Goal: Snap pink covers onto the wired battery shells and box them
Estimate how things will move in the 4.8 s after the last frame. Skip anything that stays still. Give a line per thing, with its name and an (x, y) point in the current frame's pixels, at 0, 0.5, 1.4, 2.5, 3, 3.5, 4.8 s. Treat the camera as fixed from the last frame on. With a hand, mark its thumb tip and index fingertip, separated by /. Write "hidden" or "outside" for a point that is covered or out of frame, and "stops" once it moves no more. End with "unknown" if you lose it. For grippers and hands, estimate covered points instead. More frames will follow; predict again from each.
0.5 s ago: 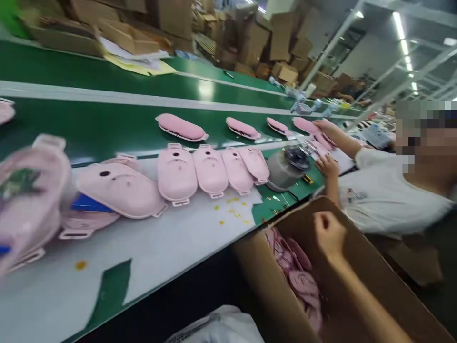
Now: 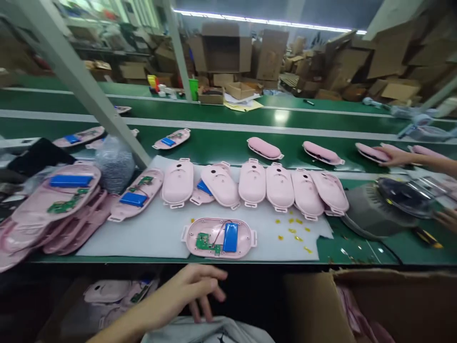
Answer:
pink cover: hidden (361, 272) (236, 226) (199, 209) hidden hidden (192, 218)
left hand: (220, 271)/(224, 262) (204, 219)/(208, 218) (188, 222)/(192, 224) (190, 208)/(194, 204) unknown

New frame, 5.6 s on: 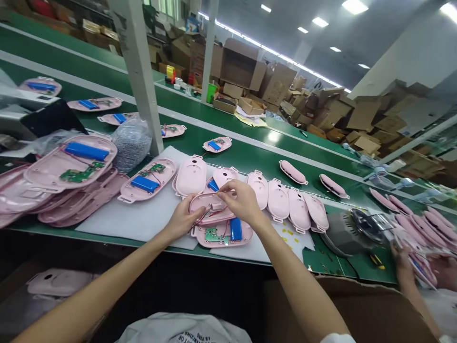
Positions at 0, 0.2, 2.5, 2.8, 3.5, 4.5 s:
right hand: (218, 193)/(218, 193) (208, 202)/(208, 202) (375, 230)/(374, 232) (388, 238)/(387, 244) (202, 218)/(203, 218) (212, 209)/(215, 211)

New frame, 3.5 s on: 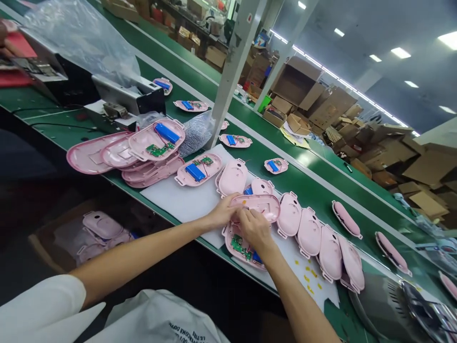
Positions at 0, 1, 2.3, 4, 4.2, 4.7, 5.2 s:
pink cover: (256, 207) (253, 212) (248, 217) hidden (255, 211) (255, 213) (252, 232)
left hand: (248, 206)/(249, 200) (244, 208)/(248, 203) (238, 214)/(243, 205) unknown
right hand: (239, 218)/(238, 217) (253, 214)/(253, 217) (246, 208)/(245, 210) (415, 301)/(409, 303) (284, 228)/(280, 230) (242, 217)/(242, 221) (258, 249)/(274, 215)

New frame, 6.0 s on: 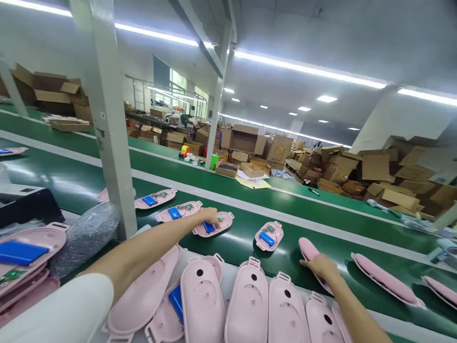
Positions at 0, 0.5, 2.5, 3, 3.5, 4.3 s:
pink wired battery shell: (314, 270) hidden (379, 309) stops
pink cover: (316, 262) (382, 299) stops
pink wired battery shell: (214, 224) (92, 327) hidden (120, 261) stops
pink wired battery shell: (269, 236) hidden hidden outside stops
pink wired battery shell: (179, 212) (179, 212) hidden outside outside outside
left hand: (225, 220)/(219, 217) (89, 293)/(100, 269) unknown

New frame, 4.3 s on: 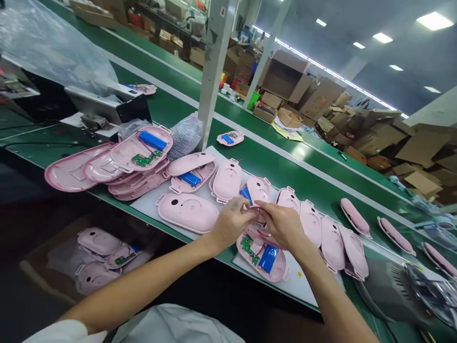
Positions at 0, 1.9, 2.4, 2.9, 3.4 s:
left hand: (256, 215)/(259, 216) (254, 208)/(247, 206) (256, 212)/(250, 207) (253, 217)/(256, 209) (251, 220)/(256, 209)
right hand: (265, 210)/(257, 202) (434, 302)/(422, 295) (431, 304)/(429, 305) (260, 213)/(256, 214) (257, 214)/(257, 216)

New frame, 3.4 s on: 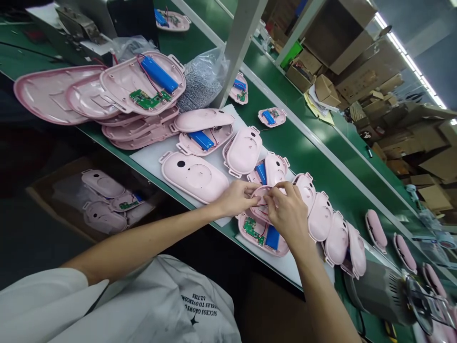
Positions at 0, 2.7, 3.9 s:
pink cover: (266, 202) (301, 208) (314, 214)
left hand: (263, 200)/(271, 190) (280, 200)/(275, 192) unknown
right hand: (270, 195)/(269, 197) (406, 294)/(404, 293) (281, 211)/(274, 214)

